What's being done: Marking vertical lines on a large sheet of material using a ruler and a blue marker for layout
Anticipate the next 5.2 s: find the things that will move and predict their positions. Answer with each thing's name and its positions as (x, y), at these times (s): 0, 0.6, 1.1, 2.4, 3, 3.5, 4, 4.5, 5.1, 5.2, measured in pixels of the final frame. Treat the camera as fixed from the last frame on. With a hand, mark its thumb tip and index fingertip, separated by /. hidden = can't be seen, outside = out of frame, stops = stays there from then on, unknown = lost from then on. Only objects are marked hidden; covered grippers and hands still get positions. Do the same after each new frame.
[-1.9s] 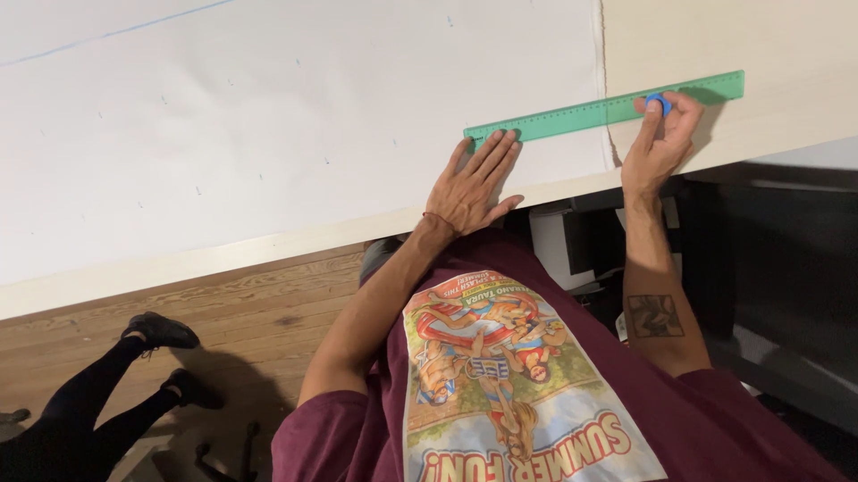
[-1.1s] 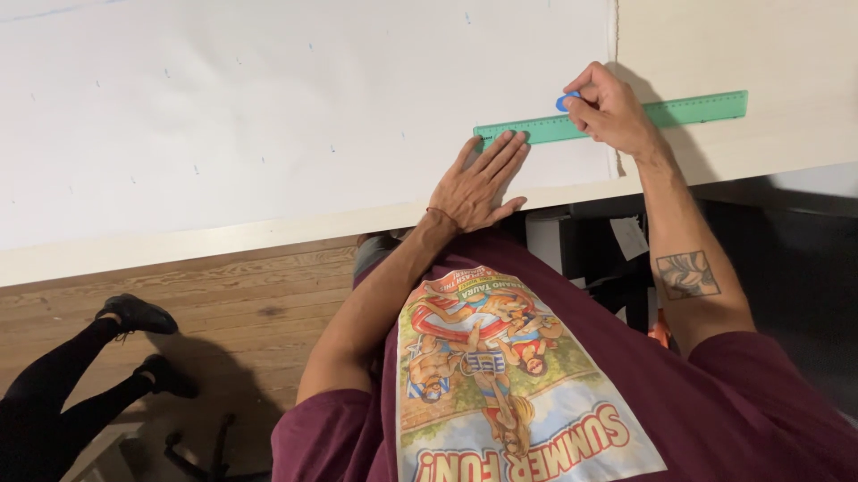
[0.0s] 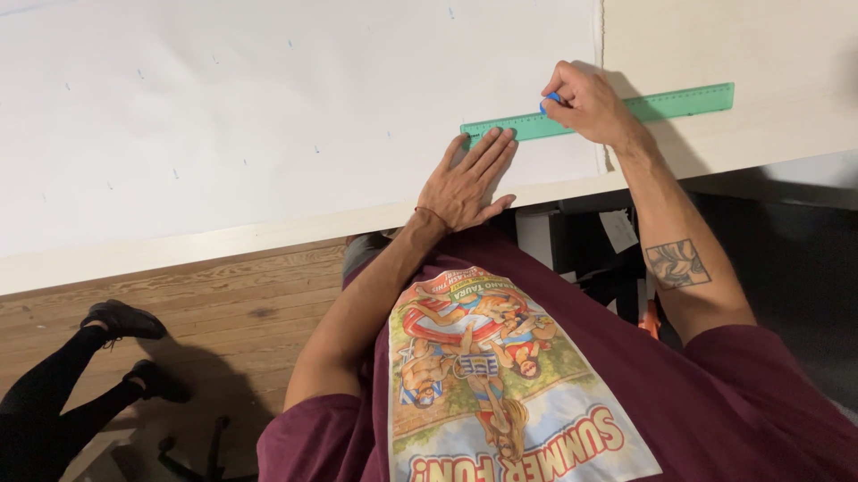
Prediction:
green plastic ruler: (598, 116) (596, 120) (596, 122) (596, 139) (542, 154) (319, 217) (241, 203) (394, 139) (417, 119) (418, 121)
blue marking chalk: (551, 103) (552, 105) (554, 103) (632, 112) (592, 138) (407, 200) (367, 233) (435, 263) (441, 232) (444, 238)
left hand: (515, 195)/(516, 139) (514, 196)/(516, 141) (514, 196)/(516, 143) (508, 191)/(501, 169) (435, 165)/(441, 149) (261, 224)/(207, 215) (197, 211)/(140, 176) (387, 120)/(378, 47) (417, 103)/(410, 53) (419, 106)/(414, 49)
right hand: (545, 102)/(550, 101) (542, 104)/(553, 102) (541, 102)/(554, 103) (616, 151)/(630, 125) (567, 177)/(572, 143) (383, 226)/(402, 201) (344, 254)/(356, 231) (406, 270)/(430, 260) (419, 242)/(447, 228) (421, 249)/(448, 232)

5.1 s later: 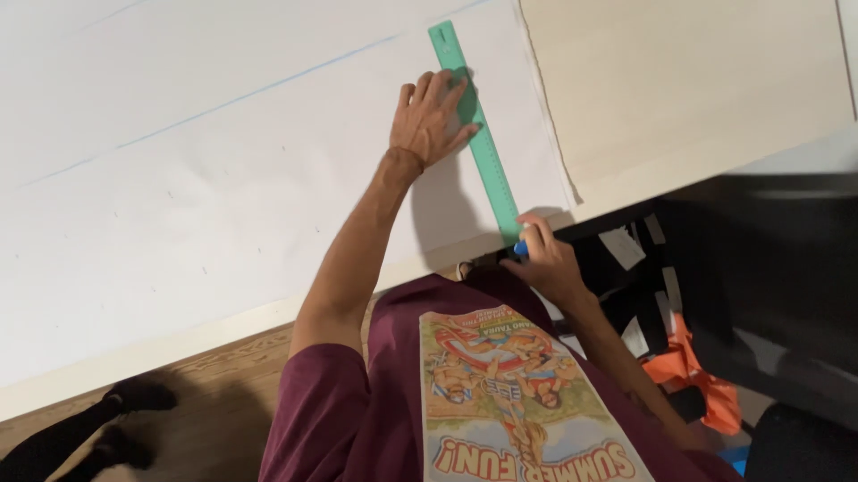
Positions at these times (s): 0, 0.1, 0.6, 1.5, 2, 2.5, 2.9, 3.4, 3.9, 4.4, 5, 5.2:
green plastic ruler: (481, 143) (483, 146) (481, 141) (482, 145) (483, 142) (481, 138) (483, 136) (484, 132) (474, 128) stops
blue marking chalk: (520, 249) (521, 254) (534, 254) (541, 240) (543, 236) (546, 233) (553, 226) (545, 168) outside (458, 4) (475, 28) (489, 110)
left hand: (477, 128)/(465, 81) (485, 132)/(471, 78) (486, 139)/(464, 62) (489, 147)/(464, 67) (490, 145)/(464, 64) (489, 142)/(463, 61) (489, 140)/(461, 59) (490, 137)/(464, 55) (481, 134)/(455, 52) (472, 138)/(447, 53) stops
right hand: (499, 262)/(525, 244) (500, 268)/(524, 248) (511, 268)/(531, 244) (511, 256)/(537, 238) (512, 260)/(537, 237) (516, 256)/(544, 238) (555, 226)/(550, 235) (549, 169)/(542, 171) outside (456, 1)/(466, 6) (466, 30)/(475, 33) (483, 115)/(491, 117)

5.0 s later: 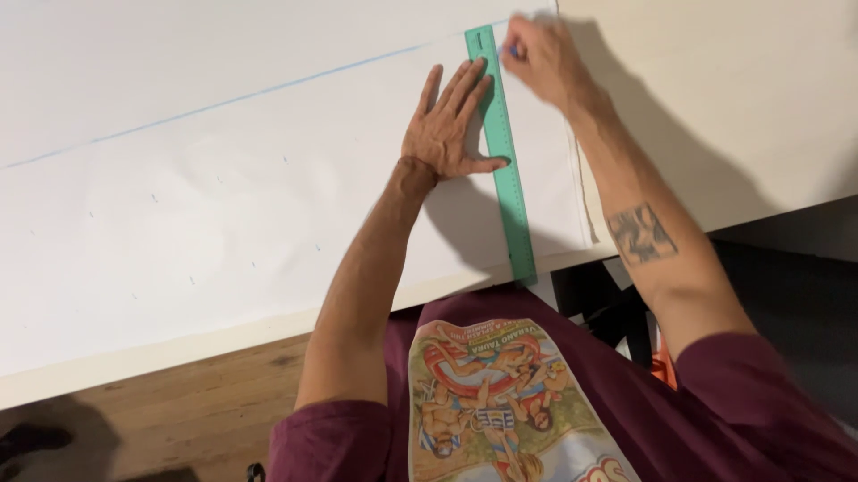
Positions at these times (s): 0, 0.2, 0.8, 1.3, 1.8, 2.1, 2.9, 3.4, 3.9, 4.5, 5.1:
green plastic ruler: (503, 157) (500, 158) (494, 164) (421, 182) (414, 181) (416, 181) (420, 177) (425, 177) (440, 145) (430, 140) (420, 129)
blue marking chalk: (511, 51) (519, 137) (563, 248) (540, 271) (535, 272) (531, 275) (531, 269) (518, 221) outside outside hidden
left hand: (509, 167)/(487, 74) (506, 169)/(485, 76) (501, 175)/(475, 74) (435, 197)/(400, 105) (423, 195)/(393, 101) (424, 196)/(394, 101) (424, 187)/(394, 86) (431, 187)/(399, 84) (449, 159)/(413, 36) (443, 154)/(403, 20) (431, 141)/(385, 1)
right hand: (501, 52)/(510, 55) (512, 141)/(521, 144) (560, 260)/(560, 244) (541, 277)/(542, 270) (535, 279)/(538, 272) (532, 282)/(534, 275) (530, 277)/(533, 269) (523, 225)/(523, 213) outside outside unknown

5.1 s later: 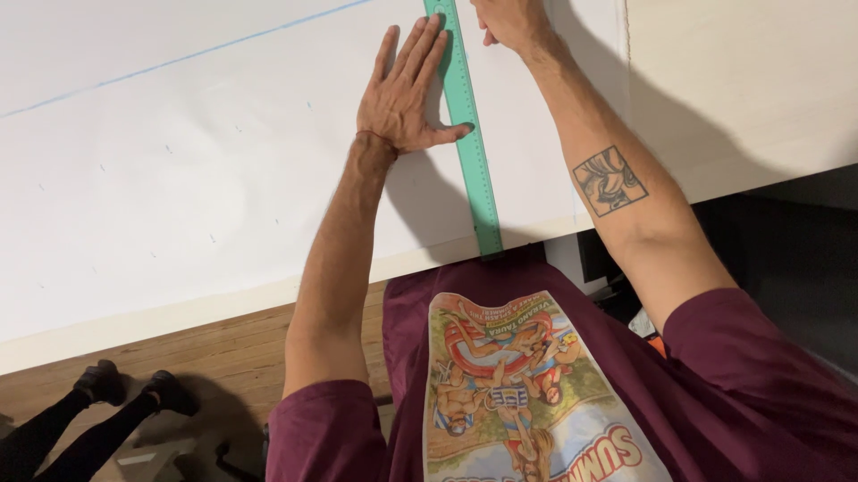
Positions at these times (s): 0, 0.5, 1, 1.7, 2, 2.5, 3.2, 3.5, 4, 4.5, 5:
green plastic ruler: (465, 123) (467, 122) (465, 136) (463, 176) (440, 186) (438, 183) (442, 178) stops
blue marking chalk: hidden hidden hidden (533, 248) (573, 241) (555, 246) (549, 246) (551, 244) (547, 240) (544, 237) (540, 233)
left hand: (474, 132)/(445, 31) (475, 135)/(447, 32) (473, 149)/(450, 50) (471, 183)/(450, 109) (447, 193)/(424, 124) (441, 189)/(420, 124) (446, 183)/(425, 117) stops

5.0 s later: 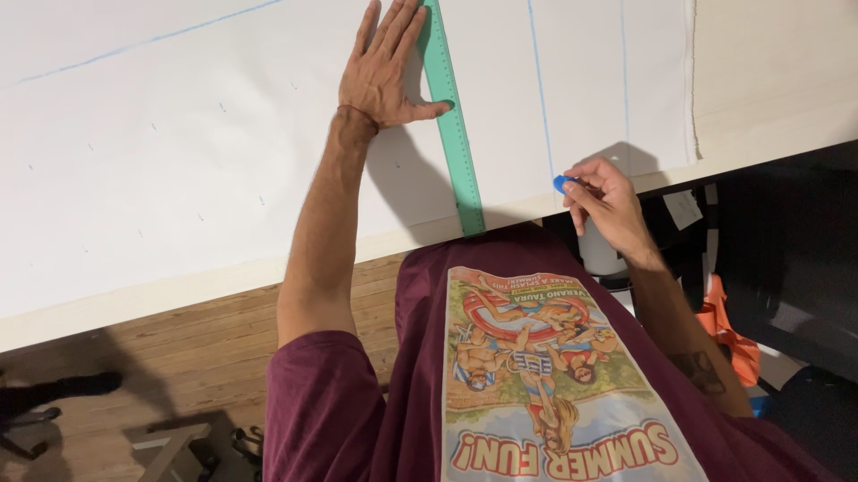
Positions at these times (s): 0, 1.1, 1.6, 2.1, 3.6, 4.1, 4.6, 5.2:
green plastic ruler: (446, 102) (442, 105) (451, 106) (451, 96) (425, 135) (382, 125) stops
blue marking chalk: (563, 182) outside (481, 124) (496, 55) (576, 193) (516, 232) (502, 226) (503, 218)
left hand: (450, 111)/(422, 7) (453, 117)/(420, 14) (461, 118)/(432, 12) (458, 110)/(430, 1) (439, 146)/(391, 52) (389, 136)/(352, 34) stops
right hand: (565, 185)/(566, 180) outside (478, 127)/(480, 131) (493, 65)/(499, 69) (578, 190)/(576, 191) (518, 231)/(514, 231) (506, 226)/(503, 224) (505, 217)/(501, 216)

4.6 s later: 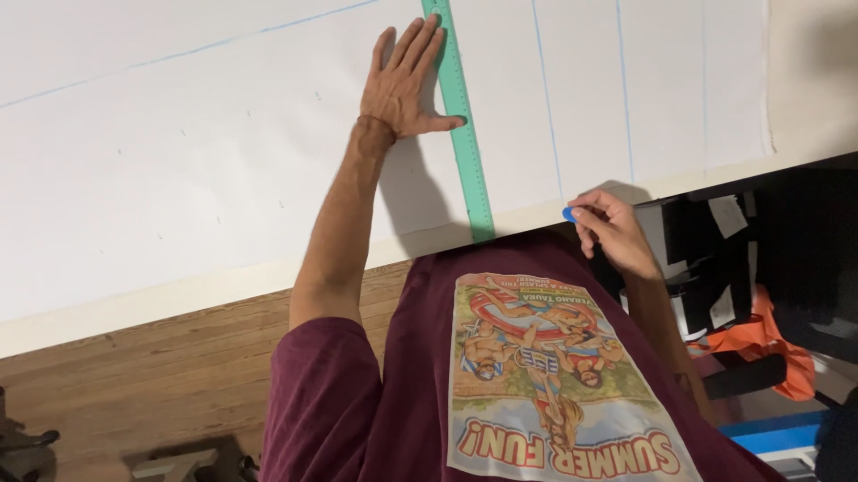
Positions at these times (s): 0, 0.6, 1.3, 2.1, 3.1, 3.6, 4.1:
blue marking chalk: (570, 213) (572, 205) (506, 42) outside (486, 34) outside (514, 120)
right hand: (574, 213)/(571, 212) (574, 203)/(569, 203) (505, 34)/(511, 39) outside (481, 41)/(485, 38) outside (510, 122)/(514, 120)

